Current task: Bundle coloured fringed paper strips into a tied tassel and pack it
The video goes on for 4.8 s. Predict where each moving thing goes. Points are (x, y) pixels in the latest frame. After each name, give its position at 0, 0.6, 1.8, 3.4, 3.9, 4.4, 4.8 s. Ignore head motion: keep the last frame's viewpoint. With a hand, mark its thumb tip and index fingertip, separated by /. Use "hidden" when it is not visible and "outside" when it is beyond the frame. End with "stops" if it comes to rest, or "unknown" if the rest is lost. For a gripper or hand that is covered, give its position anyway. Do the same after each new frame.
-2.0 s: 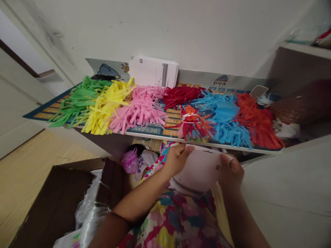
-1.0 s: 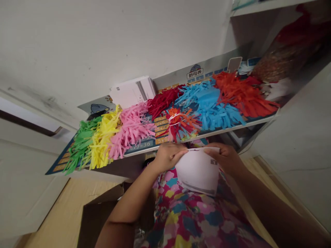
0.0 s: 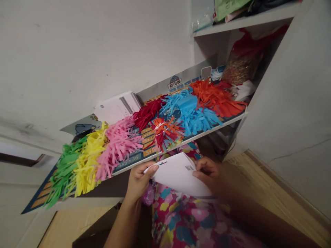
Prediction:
white printed packaging pouch: (178, 176) (184, 178) hidden (174, 176) (161, 221) (150, 227) (149, 222)
tan paper sheet: hidden hidden hidden (172, 138) (143, 188) (127, 198) (128, 191)
right hand: (192, 172)/(197, 172) (196, 170)/(198, 172) (217, 101)/(218, 104) unknown

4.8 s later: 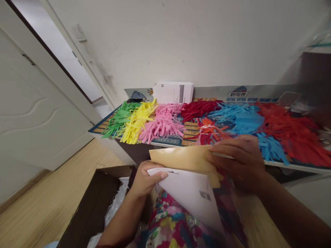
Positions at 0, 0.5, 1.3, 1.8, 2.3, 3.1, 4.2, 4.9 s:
white printed packaging pouch: (192, 196) (193, 191) (189, 178) (187, 162) (189, 161) (192, 162) (206, 188) (203, 182)
tan paper sheet: (185, 161) (188, 159) (180, 149) (182, 143) (185, 144) (184, 145) (210, 149) (234, 148)
left hand: (167, 173)/(168, 172) (172, 172)/(168, 178) (173, 163)/(172, 165) (176, 161)/(176, 160) (180, 161)/(180, 161) (180, 161)/(181, 161) (190, 173)/(190, 176) (184, 139)/(180, 134)
right hand: (217, 161)/(209, 164) (218, 145)/(205, 142) (236, 171)/(232, 176) (188, 161)/(190, 164) (189, 159)/(191, 162) (209, 157)/(203, 157) (231, 142)/(225, 142) (260, 145)/(253, 145)

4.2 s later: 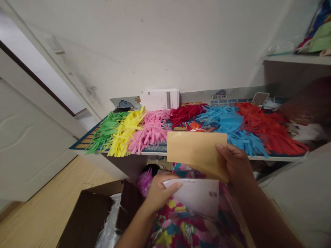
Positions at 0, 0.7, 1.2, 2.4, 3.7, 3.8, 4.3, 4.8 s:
white printed packaging pouch: (198, 195) (194, 189) stops
tan paper sheet: (198, 153) (219, 149) (201, 159) (192, 175) (188, 190) (187, 190) (186, 186) (184, 188)
left hand: (181, 182)/(182, 184) (172, 147)/(168, 141) (174, 158)/(169, 146) (179, 172)/(178, 159) (178, 170)/(184, 179) (179, 170)/(185, 177) (181, 175)/(183, 179) (178, 170)/(179, 172)
right hand: (216, 145)/(211, 144) (240, 144)/(235, 145) (220, 159)/(234, 142) (221, 166)/(219, 167) (191, 177)/(194, 183) (191, 176)/(194, 183) (192, 175)/(192, 181) (189, 172)/(192, 177)

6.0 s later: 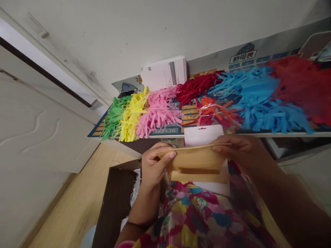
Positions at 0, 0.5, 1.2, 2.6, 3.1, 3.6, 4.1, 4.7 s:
tan paper sheet: (198, 164) (199, 165) (199, 171) (190, 173) (192, 181) (188, 193) (204, 196) (221, 182)
left hand: (175, 152)/(175, 150) (192, 156)/(194, 151) (188, 161)/(194, 159) (181, 161)/(183, 159) (189, 163)/(192, 164) (191, 168)/(193, 168) (190, 163)/(193, 165) (187, 161)/(186, 161)
right hand: (211, 148)/(208, 149) (213, 150)/(209, 149) (203, 154)/(203, 161) (209, 152)/(210, 158) (202, 159)/(201, 159) (202, 164)/(203, 168) (204, 158)/(202, 163) (222, 149)/(224, 158)

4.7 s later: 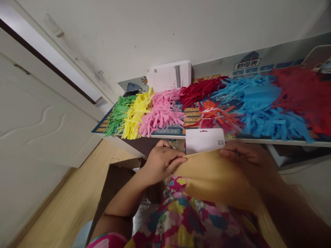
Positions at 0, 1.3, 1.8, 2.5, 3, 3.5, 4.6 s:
white printed packaging pouch: (205, 143) (205, 143) (205, 143) (202, 161) (184, 148) hidden (177, 83)
tan paper sheet: (217, 179) (211, 187) (323, 86) (306, 95) stops
left hand: (186, 161)/(186, 161) (190, 166)/(192, 167) (177, 149)/(180, 145) (191, 144)/(187, 141) (157, 126)/(157, 127) unknown
right hand: (220, 151)/(221, 160) (218, 161)/(214, 167) outside (201, 146)/(206, 143) (216, 155)/(197, 140) unknown

